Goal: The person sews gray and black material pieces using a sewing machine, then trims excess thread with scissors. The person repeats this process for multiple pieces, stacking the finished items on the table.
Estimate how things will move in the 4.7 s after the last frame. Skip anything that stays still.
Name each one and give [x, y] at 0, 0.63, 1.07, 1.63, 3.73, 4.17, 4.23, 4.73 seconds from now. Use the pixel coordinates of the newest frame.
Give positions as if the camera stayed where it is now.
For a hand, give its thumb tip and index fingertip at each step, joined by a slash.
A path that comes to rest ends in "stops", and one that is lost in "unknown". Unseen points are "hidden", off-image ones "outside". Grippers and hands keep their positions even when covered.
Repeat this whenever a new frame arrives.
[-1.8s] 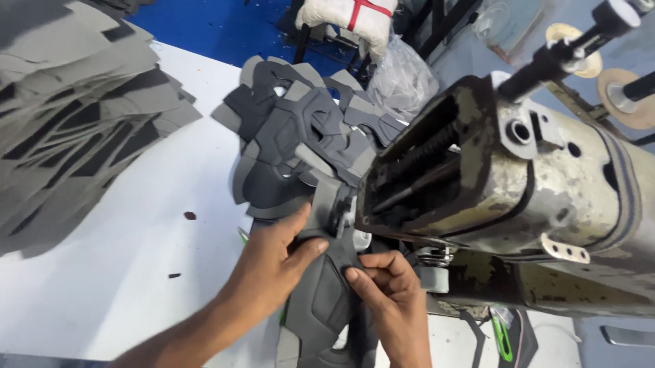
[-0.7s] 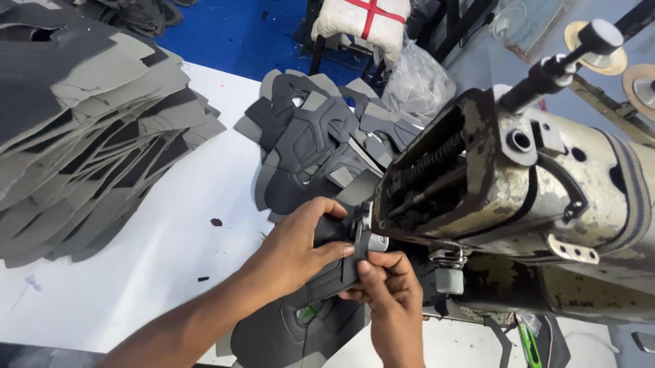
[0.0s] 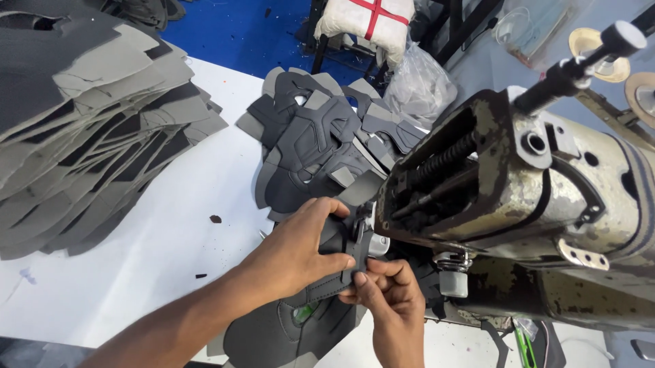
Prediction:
gray and black shoe upper: [304, 286] [308, 261] [324, 252] [357, 260] [344, 262] stops
gray shoe upper with black backing: hidden hidden hidden hidden [318, 146] [321, 159] [323, 161] [306, 193]
green-handled scissors: [301, 312] [301, 312] [301, 312] [301, 312] hidden [293, 307] [291, 304] [276, 306]
left hand: [351, 264]/[342, 213] [348, 242]/[348, 185] [347, 230]/[343, 172] [352, 223]/[352, 212] [254, 184]/[277, 163] [258, 194]/[281, 174] [261, 195]/[283, 175] [254, 196]/[281, 191]
right hand: [364, 275]/[367, 266] [367, 247]/[370, 250] unknown

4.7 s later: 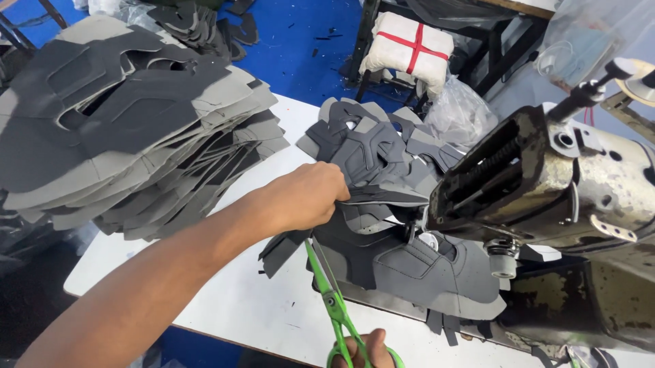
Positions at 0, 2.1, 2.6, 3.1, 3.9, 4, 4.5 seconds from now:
gray and black shoe upper: [399, 261] [399, 261] [414, 271] [416, 268] [419, 260] [417, 257] [426, 249]
gray shoe upper with black backing: [366, 198] [398, 58] hidden hidden hidden hidden hidden
green-handled scissors: [333, 302] [359, 311] [415, 307] stops
left hand: [324, 200]/[345, 197] [378, 169]/[386, 152] [409, 265]/[400, 243] [402, 290]/[393, 266] [412, 268]/[408, 227] [411, 262]/[404, 237] [428, 294]/[400, 218]
right hand: [386, 340]/outside [371, 338]/[379, 325] [453, 309]/[474, 287] [429, 292]/[447, 262] [441, 262]/[444, 249] [442, 256]/[440, 248] [445, 262]/[444, 265]

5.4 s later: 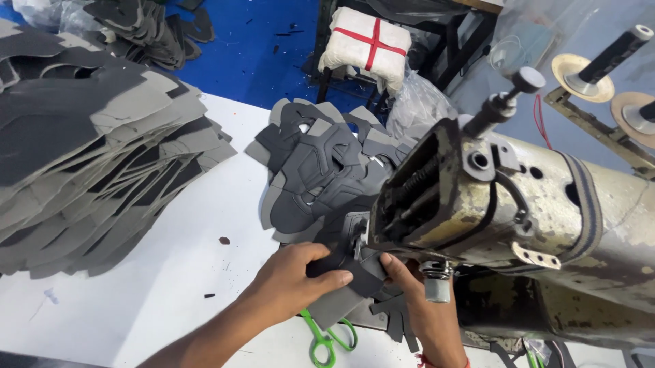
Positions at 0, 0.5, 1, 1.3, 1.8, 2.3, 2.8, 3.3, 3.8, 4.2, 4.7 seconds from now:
gray and black shoe upper: [348, 264] [335, 259] [350, 259] [359, 252] [359, 262] [346, 257] [390, 265] [381, 263] [377, 264] [377, 262] [388, 269]
left hand: [346, 277]/[325, 266] [344, 283]/[321, 276] [347, 271]/[329, 235] [352, 265]/[344, 229] [358, 271]/[346, 270] [345, 271]/[346, 275] [356, 261]/[346, 261] [360, 264]/[346, 268] [347, 258]/[342, 267] [348, 248]/[344, 258] [352, 253]/[350, 258]
right hand: [387, 256]/[387, 261] [380, 263]/[385, 257] [388, 260]/[391, 257] [395, 263]/[396, 256] [394, 269]/[395, 260] [394, 265]/[394, 257] [394, 282]/[401, 264] [389, 285]/[398, 265] [386, 290]/[397, 269] [411, 300]/[417, 286] [613, 366]/outside

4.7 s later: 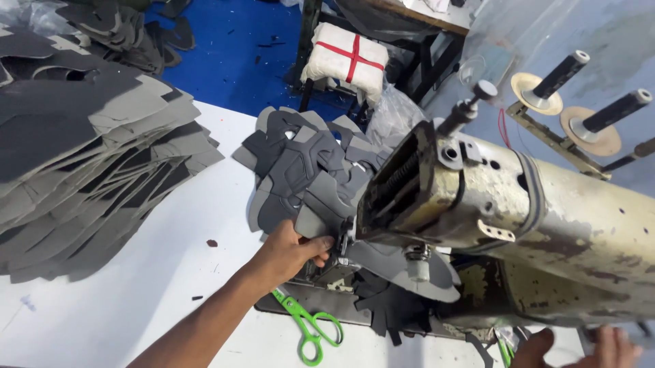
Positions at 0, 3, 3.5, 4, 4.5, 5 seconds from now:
gray and black shoe upper: [358, 245] [319, 216] stops
gray and black shoe upper: [56, 97] outside [311, 321] [350, 329] [342, 335] [348, 328]
black Y-shaped overlay piece: hidden hidden hidden [457, 365] [370, 339] [349, 328]
left hand: [329, 241]/[328, 247] outside [233, 349]/[239, 306] [318, 335]/[314, 300] [307, 336]/[316, 312] [315, 334]/[328, 314]

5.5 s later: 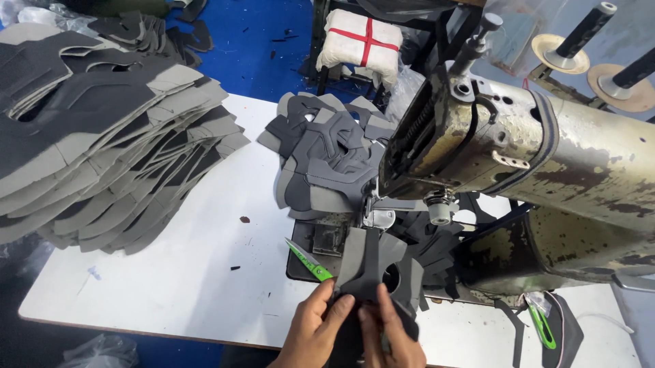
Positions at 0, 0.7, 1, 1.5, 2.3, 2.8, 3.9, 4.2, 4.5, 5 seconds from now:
gray and black shoe upper: [374, 298] [372, 303] [373, 303] [370, 301] [366, 301] [355, 297] [348, 292] [348, 291] [349, 291] [355, 298]
black Y-shaped overlay piece: [366, 284] [368, 287] [369, 286] [365, 280] [358, 278] [343, 276] [334, 268] [334, 267] [334, 268] [345, 278]
left hand: [348, 296]/[350, 283] [350, 299]/[355, 284] [351, 297]/[356, 292] [343, 290]/[341, 302] [339, 284]/[333, 302] [345, 294]/[338, 289] [332, 281]/[326, 285] [332, 282]/[326, 286] [334, 283]/[330, 284] [344, 299]/[341, 292]
right hand: [368, 315]/[383, 289] [376, 317]/[380, 306] [373, 317]/[376, 305] [392, 309]/[395, 296] [377, 309]/[377, 293] [382, 303]/[372, 293] [375, 304]/[365, 296] [375, 304]/[365, 296] [373, 299]/[364, 289] [369, 315]/[365, 297]

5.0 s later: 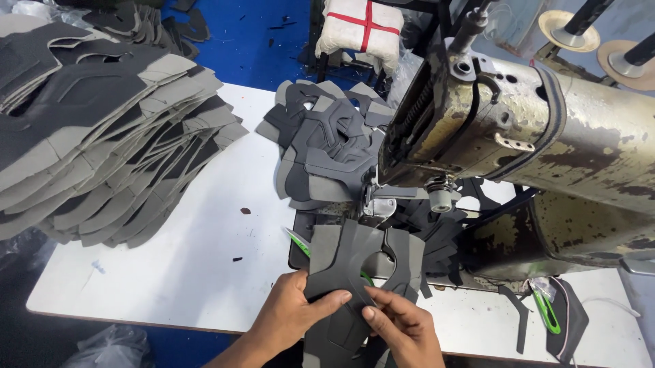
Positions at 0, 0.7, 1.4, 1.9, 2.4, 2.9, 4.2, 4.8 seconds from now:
gray and black shoe upper: [356, 294] [370, 302] [367, 306] [370, 302] [370, 289] [363, 260] [364, 240] [340, 238]
black Y-shaped overlay piece: [346, 274] [359, 281] [354, 287] [360, 281] [362, 270] [362, 242] [364, 215] [360, 199]
left hand: [344, 296]/[342, 289] [340, 251]/[332, 213] [346, 267]/[346, 244] [354, 249]/[353, 239] [359, 235]/[355, 242] [359, 205]/[354, 211] [354, 218]/[341, 205] [349, 184]/[350, 180]
right hand: [371, 310]/[367, 292] [384, 313]/[381, 296] [376, 328]/[377, 310] [382, 313]/[380, 296] [381, 306]/[382, 285] [382, 280]/[383, 263] [385, 248]/[386, 231] [372, 225]/[376, 213]

